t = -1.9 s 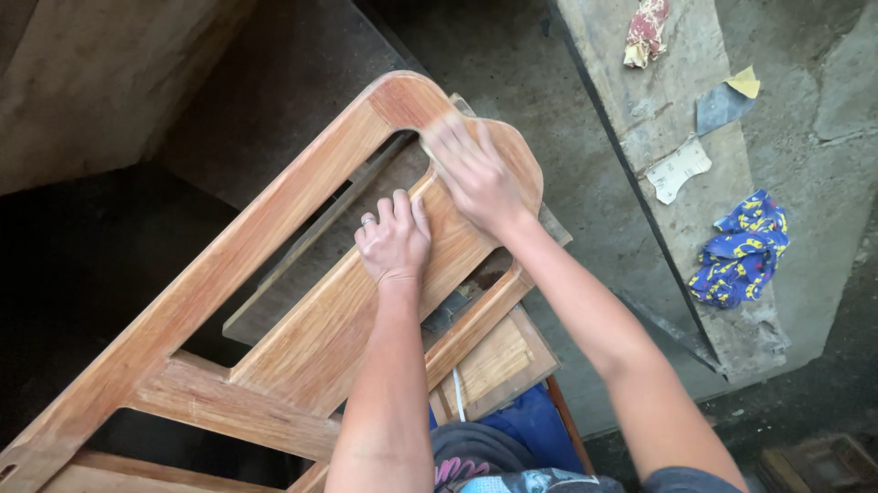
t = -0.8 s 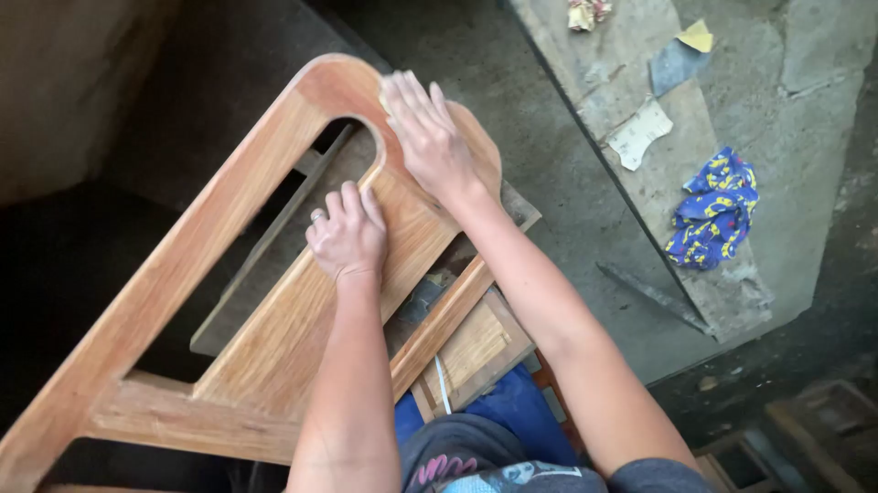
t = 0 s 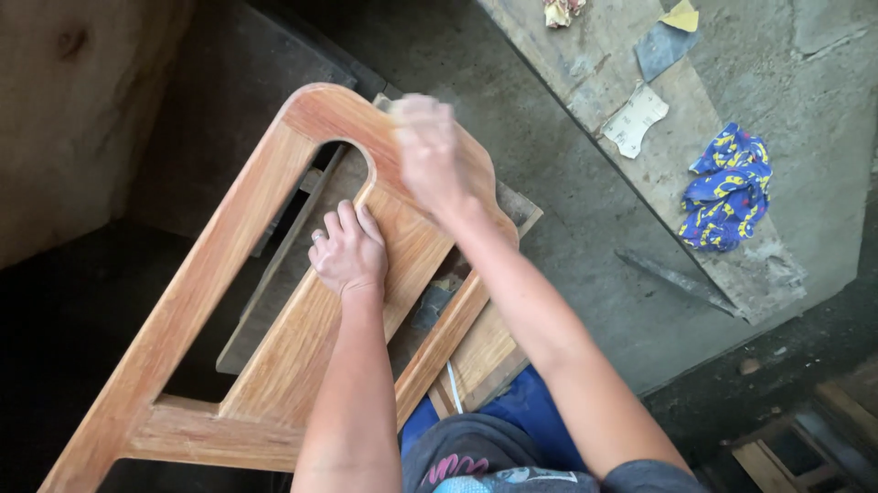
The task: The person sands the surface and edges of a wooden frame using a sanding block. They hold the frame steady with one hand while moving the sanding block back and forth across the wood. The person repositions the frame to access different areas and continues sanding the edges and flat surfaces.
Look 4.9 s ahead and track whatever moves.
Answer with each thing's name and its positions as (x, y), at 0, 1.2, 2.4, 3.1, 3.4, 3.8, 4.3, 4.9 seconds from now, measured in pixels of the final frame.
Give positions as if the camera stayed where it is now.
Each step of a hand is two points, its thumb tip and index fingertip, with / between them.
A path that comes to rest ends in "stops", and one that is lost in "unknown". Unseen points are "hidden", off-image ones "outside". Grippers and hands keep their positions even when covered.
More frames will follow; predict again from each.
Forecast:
wooden chair-back frame: (305, 336) (305, 328) (346, 303) (360, 302) (360, 303) (358, 310) (350, 306) (352, 313)
small folded sandpaper piece: (402, 116) (398, 111) (504, 164) (509, 178) (513, 207) (514, 207) (526, 225) (522, 240)
right hand: (405, 130)/(403, 103) (413, 125)/(395, 103) (501, 177)/(497, 158) (507, 194)/(505, 173) (513, 214)/(506, 201) (513, 210)/(505, 197) (526, 232)/(517, 221) (527, 235)/(517, 229)

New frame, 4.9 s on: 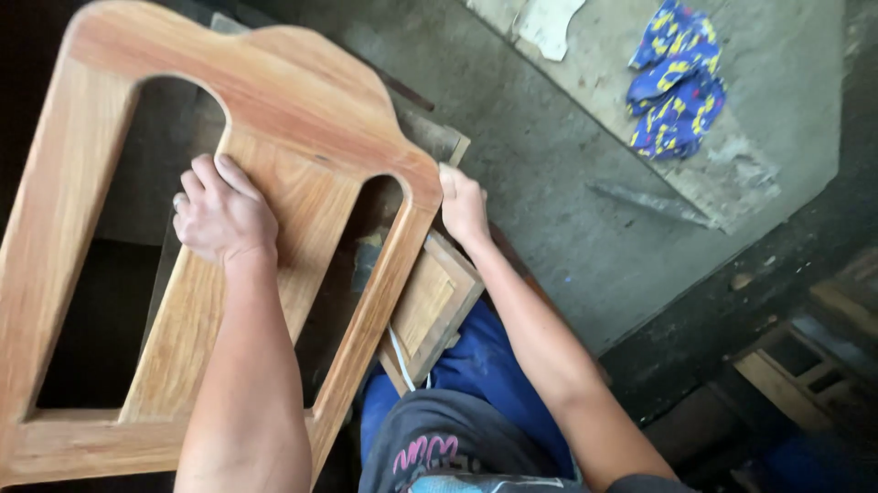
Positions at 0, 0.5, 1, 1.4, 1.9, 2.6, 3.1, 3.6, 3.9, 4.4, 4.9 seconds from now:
wooden chair-back frame: (236, 281) (234, 276) (237, 278) (233, 279) (228, 282) (221, 278) (232, 273) (234, 272) (229, 271) (229, 301) (234, 306)
small folded sandpaper piece: (443, 171) (443, 174) (447, 188) (452, 185) (448, 212) (408, 133) (429, 145) (404, 115) (397, 96) (413, 160) (403, 165)
right hand: (445, 164)/(438, 160) (445, 170)/(439, 165) (447, 175)/(440, 181) (459, 171)/(451, 175) (449, 194)/(439, 198) (407, 131)/(405, 134) (425, 144)/(422, 140) (408, 116)/(401, 105) (398, 108)/(394, 88) (426, 181)/(408, 174) (415, 181)/(396, 174)

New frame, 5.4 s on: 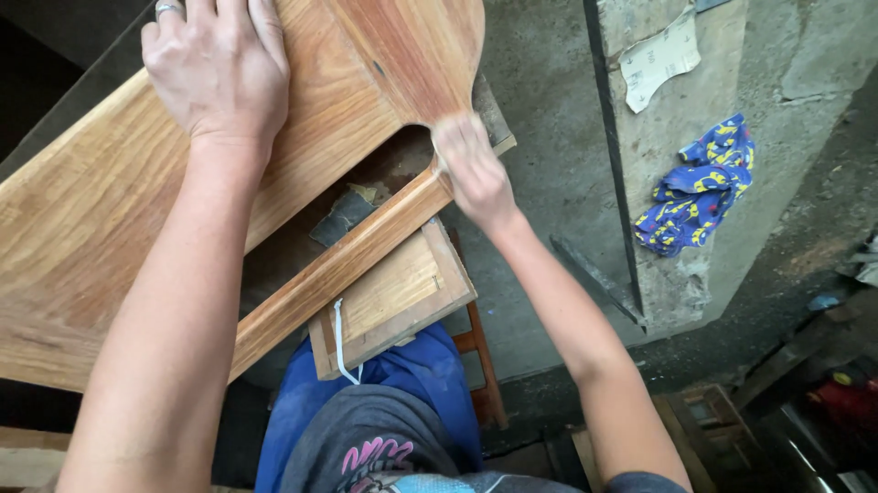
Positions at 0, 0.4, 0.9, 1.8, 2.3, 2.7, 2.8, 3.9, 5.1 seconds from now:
wooden chair-back frame: (158, 199) (159, 197) (149, 195) (162, 200) (170, 176) (148, 205) (127, 212) (83, 221) (11, 249)
small folded sandpaper piece: (453, 127) (439, 105) (444, 99) (468, 96) (476, 112) (501, 174) (484, 181) (405, 137) (382, 137)
left hand: outside/(239, 21) outside/(237, 30) outside/(229, 20) outside/(228, 14) outside/(226, 10) (234, 22)/outside (302, 121)/(297, 95) (296, 177)/(239, 118) (281, 170)/(219, 122)
right hand: (452, 158)/(439, 137) (441, 145)/(429, 120) (440, 133)/(434, 104) (469, 119)/(475, 89) (479, 133)/(478, 114) (526, 173)/(514, 165) (503, 178)/(498, 168) (402, 136)/(422, 137) (397, 133)/(401, 129)

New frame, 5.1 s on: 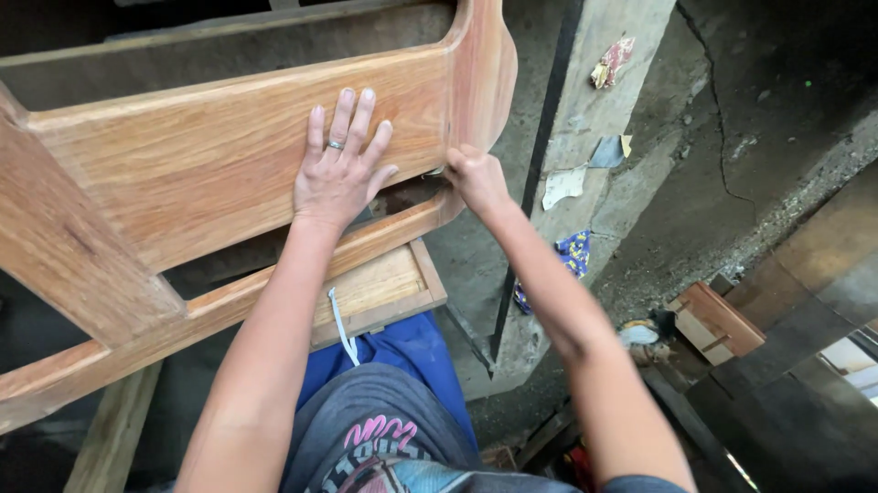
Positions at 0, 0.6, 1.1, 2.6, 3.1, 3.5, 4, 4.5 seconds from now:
wooden chair-back frame: (261, 157) (272, 147) (269, 151) (291, 140) (285, 147) (290, 150) (281, 146) (273, 141)
small folded sandpaper piece: (442, 170) (436, 197) (444, 193) (460, 197) (453, 190) (443, 171) stops
left hand: (392, 168)/(387, 125) (396, 179)/(395, 156) (439, 204)/(438, 185) (463, 219)/(454, 186) (456, 201)/(451, 198) (464, 185)/(454, 182) (447, 176)/(447, 184) (462, 190)/(453, 190)
right hand: (450, 171)/(462, 170) (435, 195)/(447, 209) (451, 185)/(455, 200) (472, 185)/(476, 187) (464, 186)/(474, 188) (469, 188)/(476, 185) (470, 189)/(474, 181) (467, 186)/(472, 179)

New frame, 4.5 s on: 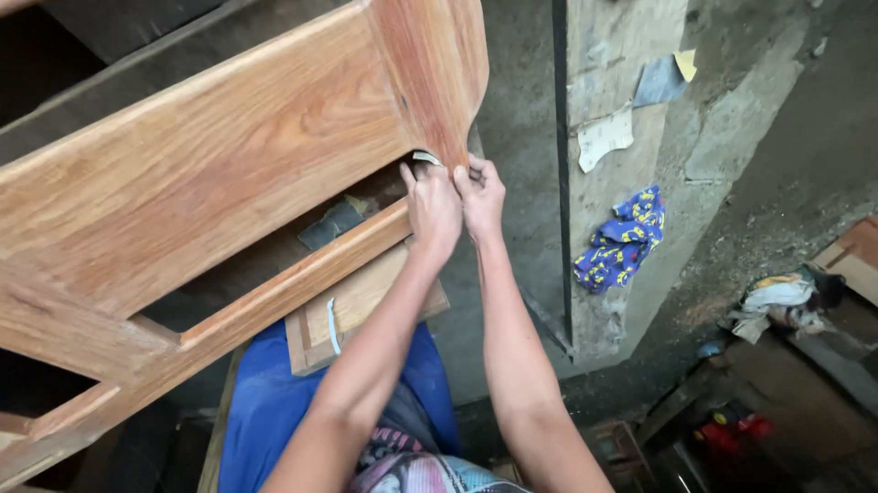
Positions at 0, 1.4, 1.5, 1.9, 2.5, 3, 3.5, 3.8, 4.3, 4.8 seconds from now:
wooden chair-back frame: (219, 164) (216, 164) (215, 162) (223, 199) (225, 181) (153, 230) (50, 263) outside outside outside
small folded sandpaper piece: (425, 159) (428, 185) (424, 195) (116, 98) (76, 80) outside (21, 221) (116, 253) (143, 25) (211, 57)
left hand: (447, 176)/(440, 177) (437, 204)/(432, 186) (425, 213)/(424, 208) (125, 142)/(127, 111) (60, 108)/(65, 97) outside (7, 227)/(11, 232) (94, 267)/(96, 261) (13, 180)/outside outside
right hand: (459, 169)/(466, 160) (460, 168)/(468, 158) (458, 168)/(466, 157) (456, 168)/(459, 166) (413, 180)/(431, 176) (345, 213)/(382, 212) (242, 246)/(244, 184) (134, 270)/(110, 236) (184, 16)/(130, 45) (239, 69)/(207, 68)

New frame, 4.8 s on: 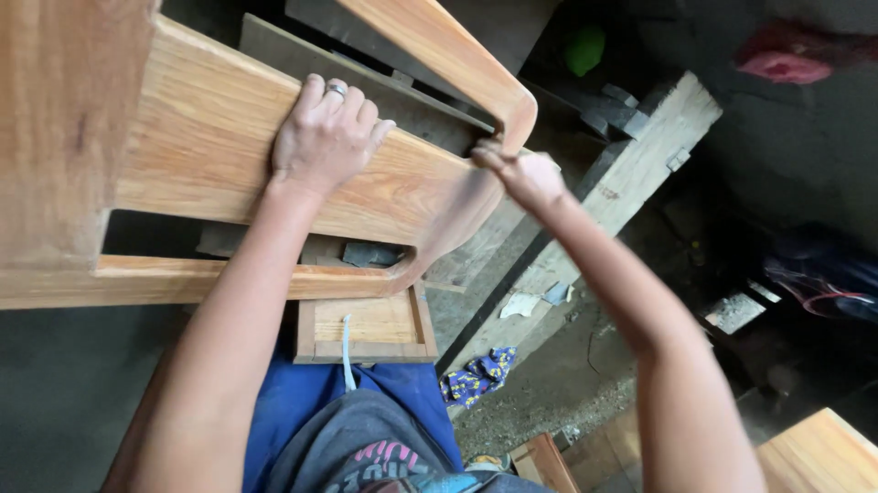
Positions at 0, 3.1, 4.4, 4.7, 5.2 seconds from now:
wooden chair-back frame: (281, 157) (352, 143) (382, 172) stops
small folded sandpaper piece: (487, 148) (497, 136) (493, 160) (486, 155) (487, 167)
left hand: (394, 119)/(360, 118) (126, 38)/(28, 12) (443, 140)/(451, 102) stops
right hand: (498, 166)/(475, 147) (511, 160)/(491, 134) (500, 186)/(495, 163) (513, 172)/(483, 154) (482, 179)/(481, 161)

